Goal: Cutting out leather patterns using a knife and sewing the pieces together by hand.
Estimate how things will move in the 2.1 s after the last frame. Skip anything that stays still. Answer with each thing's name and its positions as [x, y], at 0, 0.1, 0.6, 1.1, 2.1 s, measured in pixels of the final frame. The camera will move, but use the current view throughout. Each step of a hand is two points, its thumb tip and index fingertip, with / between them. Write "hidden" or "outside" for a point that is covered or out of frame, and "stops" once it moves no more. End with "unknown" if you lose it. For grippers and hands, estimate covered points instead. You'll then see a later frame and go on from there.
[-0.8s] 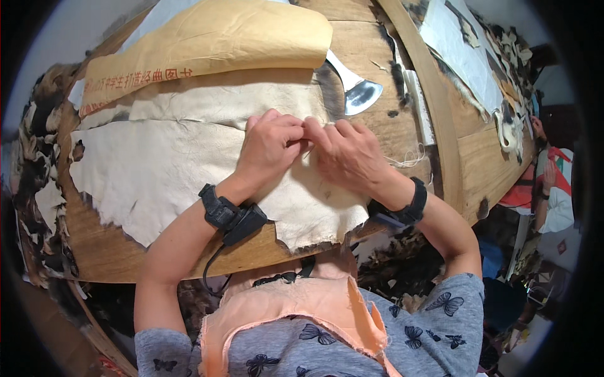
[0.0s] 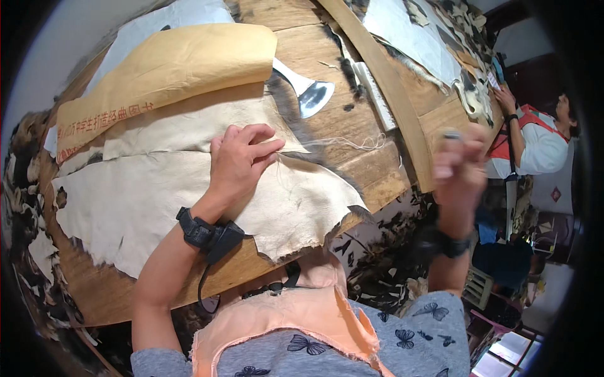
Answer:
sewing needle with white thread: [442, 160] [472, 175] [299, 148] [300, 141] [317, 127]
right hand: [465, 140]/[463, 132] [500, 161]/[499, 155] [313, 158]/[313, 139] [309, 141]/[316, 142] [351, 128]/[342, 123]

